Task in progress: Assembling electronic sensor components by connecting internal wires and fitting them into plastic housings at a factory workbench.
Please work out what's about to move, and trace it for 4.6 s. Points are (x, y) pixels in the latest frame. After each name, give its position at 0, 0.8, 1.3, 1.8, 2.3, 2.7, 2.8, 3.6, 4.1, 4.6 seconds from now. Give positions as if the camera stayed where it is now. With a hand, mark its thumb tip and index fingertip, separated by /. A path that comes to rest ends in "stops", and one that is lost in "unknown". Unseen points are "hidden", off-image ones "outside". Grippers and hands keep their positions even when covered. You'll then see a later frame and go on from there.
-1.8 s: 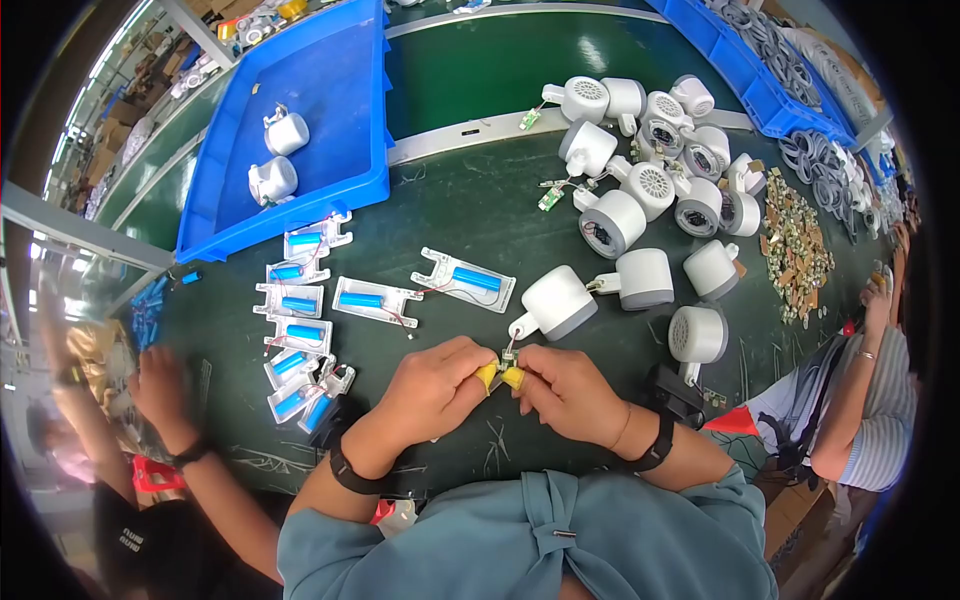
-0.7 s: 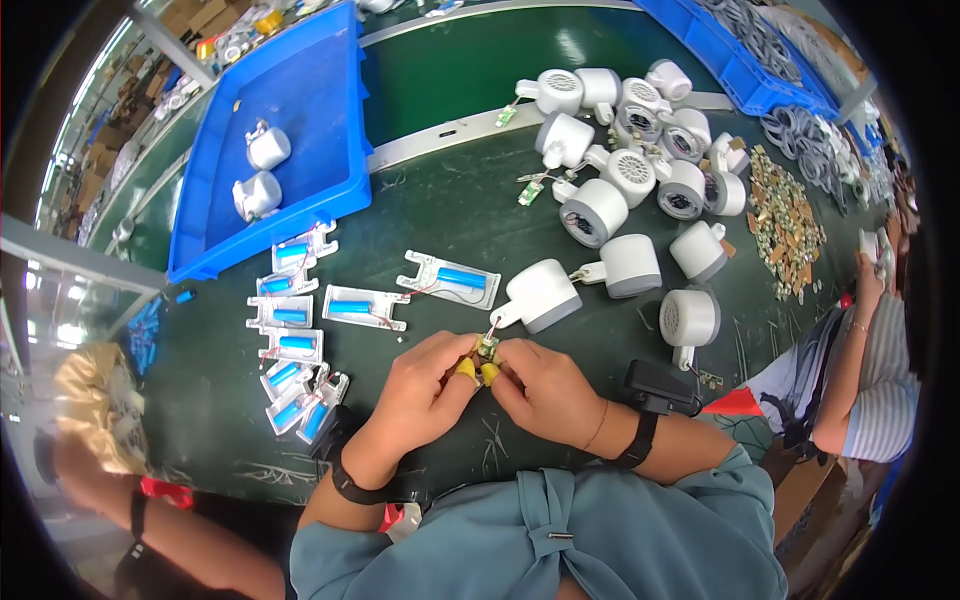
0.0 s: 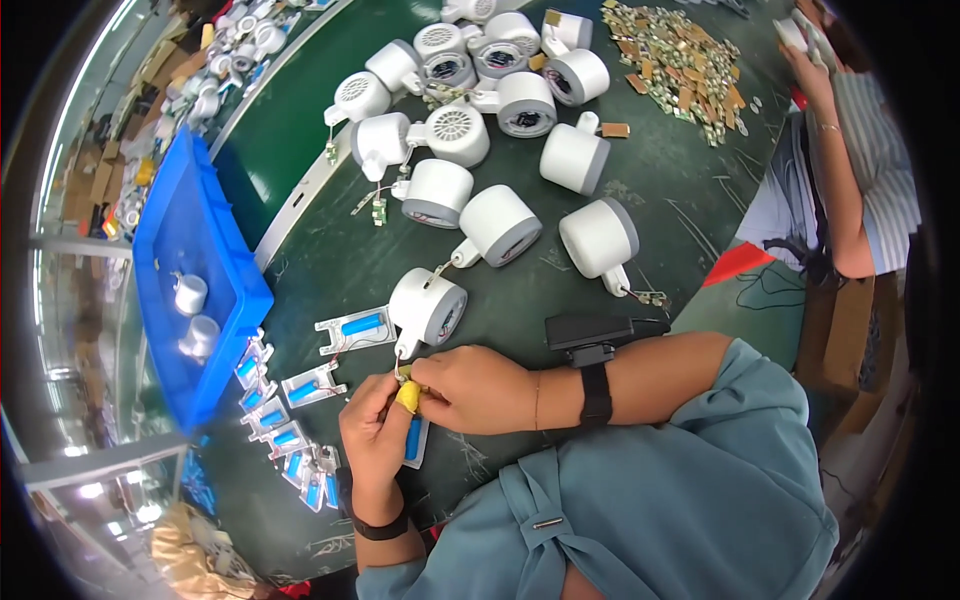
white fan head with circuit board: (427, 307) (393, 375) (237, 505) (221, 518) stops
white fan head with circuit board: (498, 226) (498, 226) (498, 226) (498, 226) (498, 226) (459, 270) (452, 278) (424, 284) (425, 278) (420, 294)
white handle shell with blue battery: (414, 439) (393, 440) (265, 522) (245, 521) stops
white handle shell with blue battery: (357, 328) (357, 328) (357, 328) (358, 328) (389, 403) (399, 406) (403, 409) (413, 429) (424, 413) (429, 423)
left hand: (406, 393)/(411, 372) (342, 434)/(347, 410) (226, 513)/(235, 510) (373, 346)/(350, 314) (378, 419)/(360, 398) (381, 379)/(381, 366) (384, 380)/(386, 369) (407, 406)/(414, 393) (415, 393)/(421, 374) (413, 396)/(420, 383)
right hand: (422, 399)/(431, 387) (445, 298)/(432, 278) (442, 319)/(432, 306) (444, 315)/(431, 301) (438, 350)/(420, 334) (448, 354)/(434, 320) (450, 363)/(428, 331) (447, 381)/(438, 346) (451, 362)/(439, 341) (429, 380)/(436, 384)

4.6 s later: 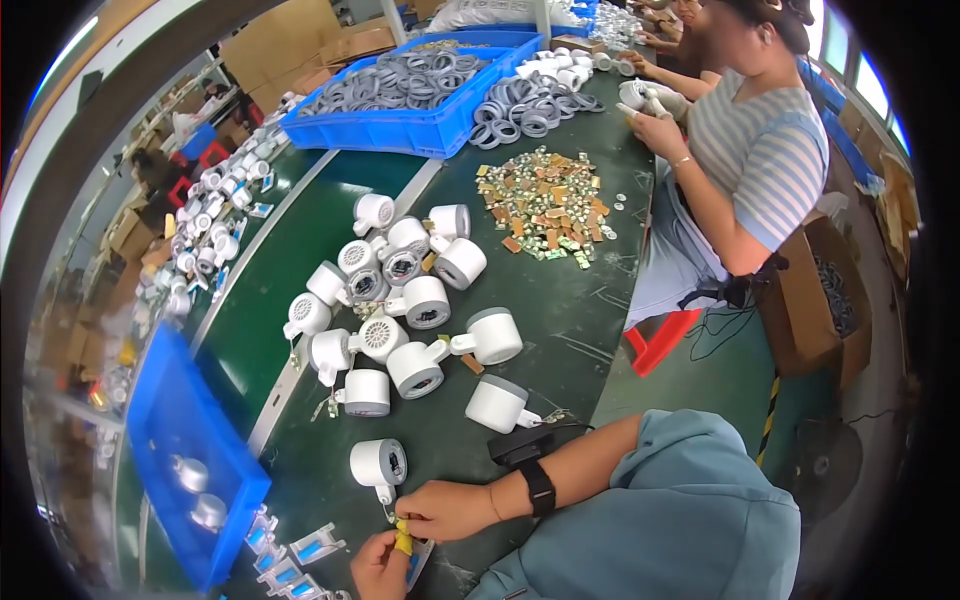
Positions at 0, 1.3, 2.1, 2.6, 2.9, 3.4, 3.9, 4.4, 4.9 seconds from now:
right hand: (406, 526)/(414, 528) (404, 536)/(409, 532) (422, 526)/(417, 530) (427, 522)/(423, 524) (429, 526)/(426, 526) (426, 526)/(414, 521) (424, 534)/(409, 524) (417, 545)/(414, 532) (412, 551)/(411, 537)

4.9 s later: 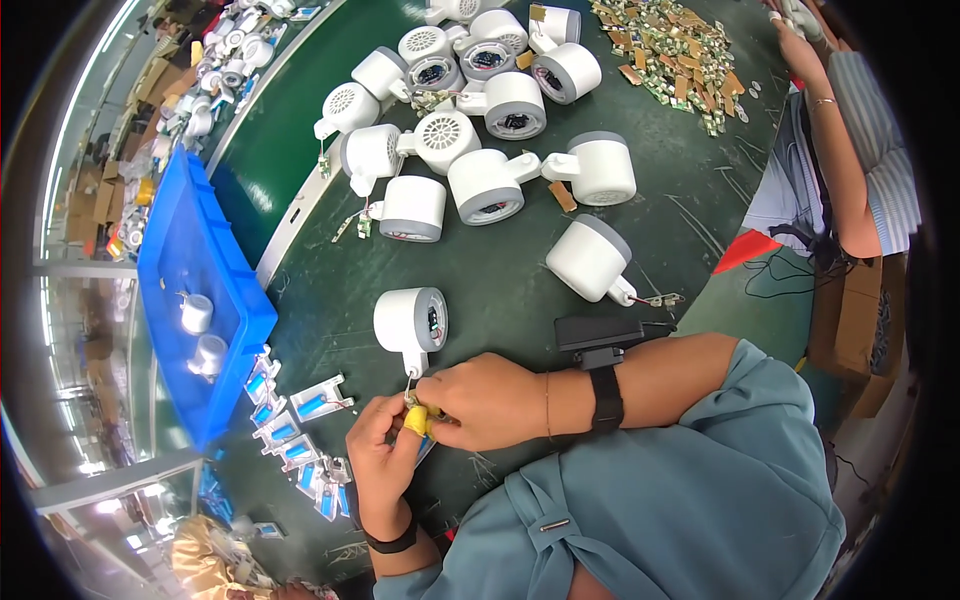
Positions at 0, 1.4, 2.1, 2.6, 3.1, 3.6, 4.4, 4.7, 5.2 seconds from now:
white fan head with circuit board: (410, 321) (227, 515) stops
white fan head with circuit board: (588, 258) (588, 258) (588, 258) (588, 258) (588, 258) (405, 302) (389, 321) (391, 317) (396, 333)
white handle shell with blue battery: (425, 446) hidden (256, 514) stops
white handle shell with blue battery: (327, 502) (327, 502) (324, 499) (321, 497) (428, 467) (436, 445) (426, 452) (422, 453) (423, 468)
left hand: (416, 417)/(413, 396) (299, 498)/(289, 482) (317, 487)/(309, 476) (286, 491)/(283, 482) (408, 454)/(411, 442) (418, 407)/(419, 393) (418, 412)/(406, 397) (412, 410)/(405, 393) (417, 421)/(414, 403)
right hand: (432, 423)/(435, 404) (464, 379)/(458, 379) (513, 434)/(502, 425) (665, 288)/(641, 241) (620, 272)/(612, 261) (424, 375)/(422, 383) (432, 397)/(436, 408) (440, 390)/(440, 397) (447, 399)/(438, 401)

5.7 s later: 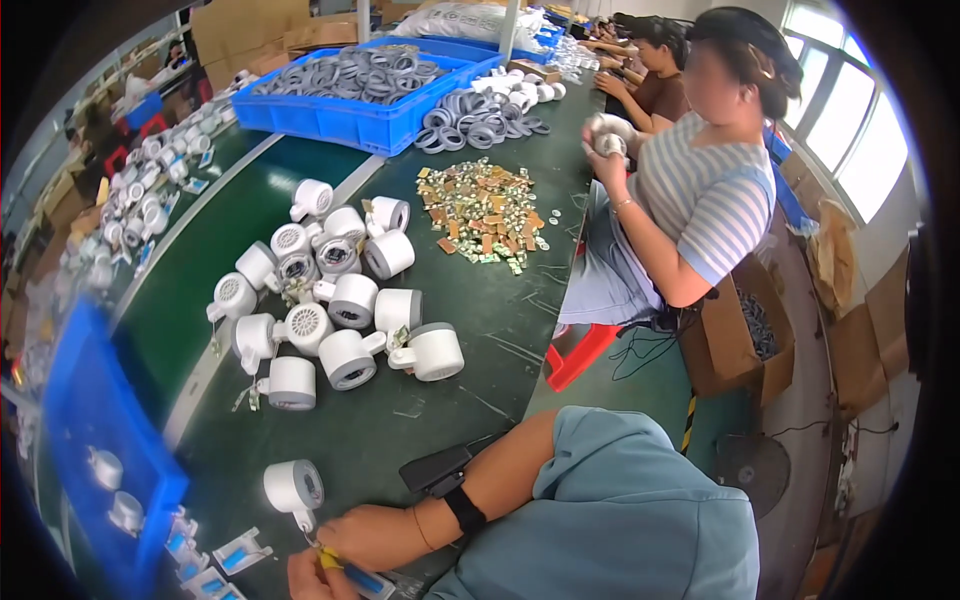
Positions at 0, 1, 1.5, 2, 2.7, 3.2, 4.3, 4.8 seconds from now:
white fan head with circuit board: (294, 487) (288, 485) (290, 490) (287, 488) (288, 501) (282, 531) outside outside
white handle shell with blue battery: (365, 580) (362, 577) (364, 580) (358, 579) (336, 581) outside outside outside
white handle shell with blue battery: (240, 553) (240, 553) (240, 553) (240, 553) (240, 553) (240, 553) (245, 543) (263, 540)
left hand: (320, 544)/(317, 537) (323, 554)/(314, 543) (324, 555)/(319, 550) (318, 555)/(313, 548) (312, 566)/(310, 556) (262, 590)/(261, 575) (277, 549)/(273, 530) (302, 543)/(298, 528)
right hand: (345, 556)/(338, 544) (339, 560)/(329, 542) (342, 565)/(332, 548) (336, 564)/(327, 548) (336, 557)/(335, 543) (339, 561)/(337, 550) (334, 537)/(321, 529) (251, 410)/(244, 385)

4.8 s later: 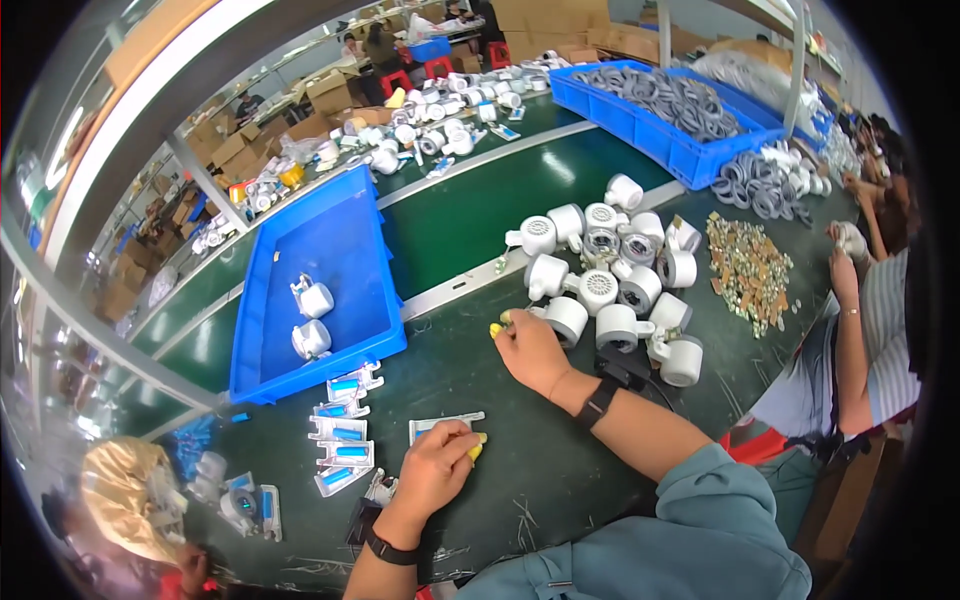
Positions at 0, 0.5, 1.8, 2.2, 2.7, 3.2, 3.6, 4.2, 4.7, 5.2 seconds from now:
white fan head with circuit board: (564, 319) (537, 342) (509, 393) (510, 389) (511, 391) (509, 392) (506, 395) stops
white handle shell with blue battery: (439, 429) (420, 444) (436, 444) (435, 445) (443, 451) (439, 444) (444, 443) stops
left hand: (467, 452)/(477, 438) (449, 449)/(458, 434) (477, 466)/(479, 447) (477, 460)/(477, 443) (483, 467)/(484, 450) (483, 463)/(485, 445) (482, 469)/(480, 453) (473, 467)/(472, 453) stops
right hand: (502, 329)/(507, 307) (542, 408)/(535, 400) (510, 461)/(506, 461) (509, 454)/(504, 453) (508, 456)/(511, 453) (497, 466)/(509, 458) (489, 472)/(501, 462) (483, 475)/(496, 463) stops

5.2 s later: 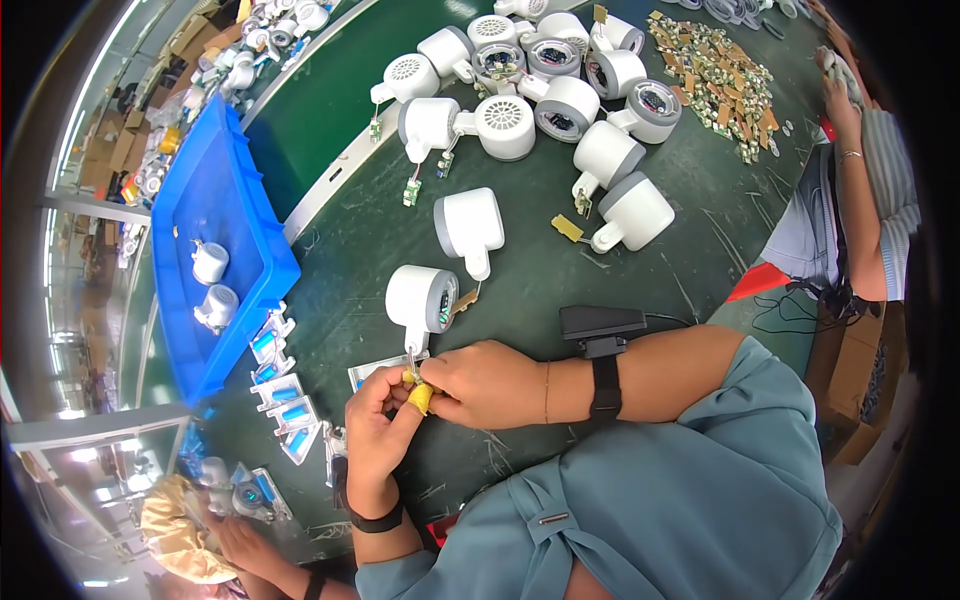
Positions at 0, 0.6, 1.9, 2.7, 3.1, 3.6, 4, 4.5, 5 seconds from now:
white fan head with circuit board: (422, 298) (425, 308) (224, 469) stops
white fan head with circuit board: (468, 223) (468, 223) (468, 223) (486, 246) (472, 284) stops
white handle shell with blue battery: (333, 454) (333, 454) (378, 462) (425, 411) (443, 395) (437, 394) (441, 389) (435, 383) (428, 409)
left hand: (421, 394)/(418, 373) (376, 391)/(374, 368) (352, 451)/(351, 433) (411, 400)/(414, 384) (430, 381)/(429, 364) (430, 383)/(424, 369) (438, 385)/(426, 368) (436, 393)/(434, 368) (429, 387)/(422, 358)
right hand: (431, 401)/(441, 384) (447, 408)/(452, 394) (499, 320)/(480, 295) (533, 319)/(520, 319) (460, 366)/(454, 373) (465, 372)/(464, 384) (464, 368)/(454, 372) (469, 364)/(453, 364) (461, 374)/(449, 369)

